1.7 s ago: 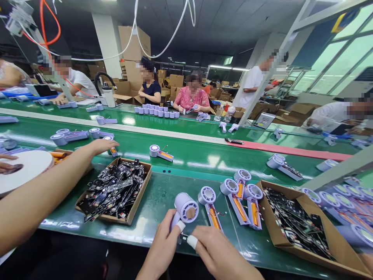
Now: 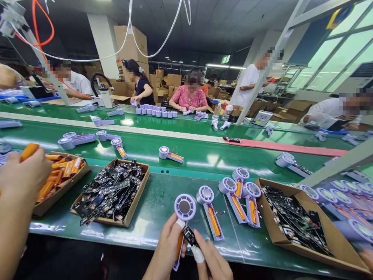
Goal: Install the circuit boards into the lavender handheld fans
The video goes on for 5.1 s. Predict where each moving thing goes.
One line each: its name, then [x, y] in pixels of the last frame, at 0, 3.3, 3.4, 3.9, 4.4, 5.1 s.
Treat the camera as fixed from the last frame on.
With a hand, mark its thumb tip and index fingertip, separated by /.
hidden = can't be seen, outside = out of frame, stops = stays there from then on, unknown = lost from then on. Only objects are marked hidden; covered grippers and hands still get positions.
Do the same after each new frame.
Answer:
lavender handheld fan: [182, 224] [173, 197] stops
black circuit board: [191, 240] [167, 207] stops
lavender handheld fan: [210, 210] [210, 210] [210, 210] [205, 208] [198, 220] [202, 228]
black circuit board: hidden [139, 149] [171, 181] [179, 215] [182, 220] [187, 226]
left hand: [183, 216]/[184, 213] [146, 158]/[143, 149] [173, 187]/[172, 178] [186, 214]/[184, 212] unknown
right hand: [201, 251]/[192, 233] [249, 209]/[238, 201] [256, 209]/[245, 203] [211, 213]/[205, 214] [197, 218]/[197, 227] [206, 218]/[204, 227]

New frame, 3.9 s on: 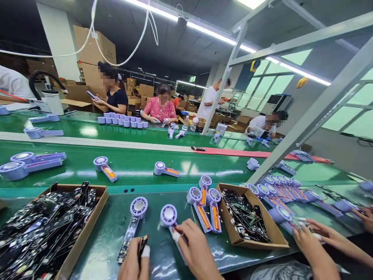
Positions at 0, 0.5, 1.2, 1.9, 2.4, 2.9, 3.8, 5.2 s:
lavender handheld fan: [174, 229] [166, 246] [170, 256] [164, 262] [163, 259] [164, 260] [164, 261] [162, 256]
black circuit board: [142, 249] [145, 254] [150, 262] [141, 269] [139, 268] [148, 267] [149, 263] [153, 257]
right hand: [179, 235]/[172, 238] [163, 247]/[163, 257] [172, 243]/[171, 254] [164, 261]/[150, 255] [162, 258]/[152, 261] [165, 259]/[156, 265] [162, 258]/[157, 271] [167, 250]/[161, 250]

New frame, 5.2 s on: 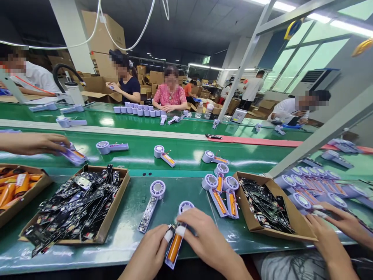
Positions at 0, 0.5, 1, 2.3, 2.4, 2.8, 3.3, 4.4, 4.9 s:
black circuit board: [171, 230] [170, 239] [167, 239] [164, 243] [165, 243] [171, 241] hidden [162, 244] [161, 242]
left hand: [169, 234]/[175, 242] [172, 238]/[176, 250] [169, 241]/[172, 236] [170, 241]/[172, 230] [171, 243]/[175, 234] [169, 250]/[178, 235] [170, 248]/[180, 231] [164, 242]/[170, 233] [168, 239]/[175, 232]
right hand: [184, 226]/[178, 225] [193, 241]/[191, 236] [192, 222]/[187, 222] [183, 237]/[176, 238] [184, 236]/[176, 239] [183, 238]/[179, 248] [181, 235]/[177, 245] [177, 234]/[171, 241] [176, 234]/[169, 240]

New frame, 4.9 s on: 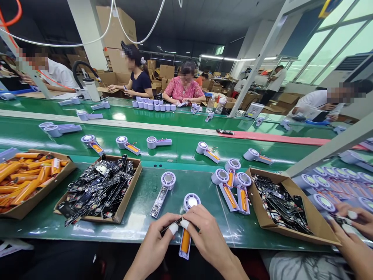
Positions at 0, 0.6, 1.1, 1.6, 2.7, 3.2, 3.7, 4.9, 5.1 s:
black circuit board: [172, 226] [177, 222] [175, 223] [174, 224] [176, 232] [179, 227] [174, 230] [182, 222] [180, 225]
left hand: [179, 224]/[185, 219] [172, 232]/[185, 217] [169, 233]/[188, 221] [171, 237]/[187, 222] [175, 234]/[186, 222] [176, 236]/[182, 215] [179, 230]/[183, 225] [178, 235]/[187, 224] [175, 233]/[187, 227]
right hand: [186, 221]/[180, 226] [197, 227]/[194, 226] [208, 221]/[199, 216] [192, 227]/[188, 225] [192, 232]/[189, 229] [193, 223]/[183, 219] [189, 224]/[181, 227] [190, 222]/[182, 221] [189, 223]/[182, 230]

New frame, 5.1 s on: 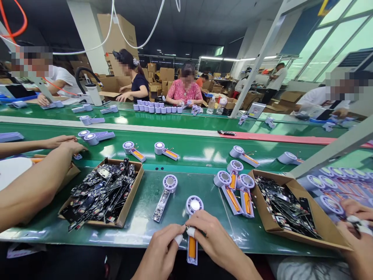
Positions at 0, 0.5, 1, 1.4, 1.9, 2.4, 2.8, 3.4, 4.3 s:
lavender handheld fan: [193, 226] [193, 225] [194, 225] [193, 228] [186, 215] [186, 224] [189, 226] [190, 219] [191, 223]
black circuit board: [183, 229] [178, 230] [215, 246] [221, 245] [214, 228] [200, 252] [205, 255] [203, 233] [206, 246]
left hand: [178, 237]/[190, 232] [182, 229]/[187, 225] [195, 234]/[194, 224] [198, 226]/[196, 223] [193, 221]/[188, 213] [184, 219]/[185, 218] [188, 224]/[187, 220] [191, 228]/[190, 217] [193, 226]/[191, 217]
right hand: [191, 227]/[184, 235] [200, 212]/[193, 217] [203, 223]/[198, 225] [212, 230]/[206, 223] [207, 226]/[204, 215] [196, 256]/[193, 264] [199, 236]/[203, 265] [208, 236]/[207, 245] [202, 235]/[200, 249]

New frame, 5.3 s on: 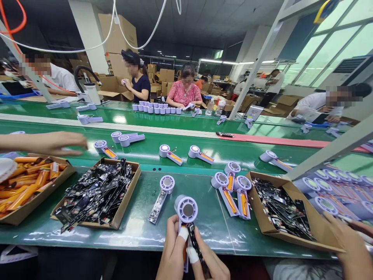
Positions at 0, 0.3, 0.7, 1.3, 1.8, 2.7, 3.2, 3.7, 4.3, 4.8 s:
lavender handheld fan: [185, 223] [181, 219] [183, 218] [182, 216] [184, 218] [181, 218] [180, 216] [193, 213] [194, 204] [194, 205]
black circuit board: [193, 246] [190, 245] [186, 242] [189, 236] [192, 236] [185, 233] [186, 237] [195, 227] [197, 215] [196, 215]
left hand: [183, 225]/[183, 216] [183, 225]/[180, 215] [184, 221]/[179, 213] [179, 215]/[178, 210] [182, 217]/[182, 211] [183, 217]/[182, 212] [182, 215]/[181, 209] [189, 214]/[188, 210] [160, 228]/[162, 212] [157, 229]/[161, 212]

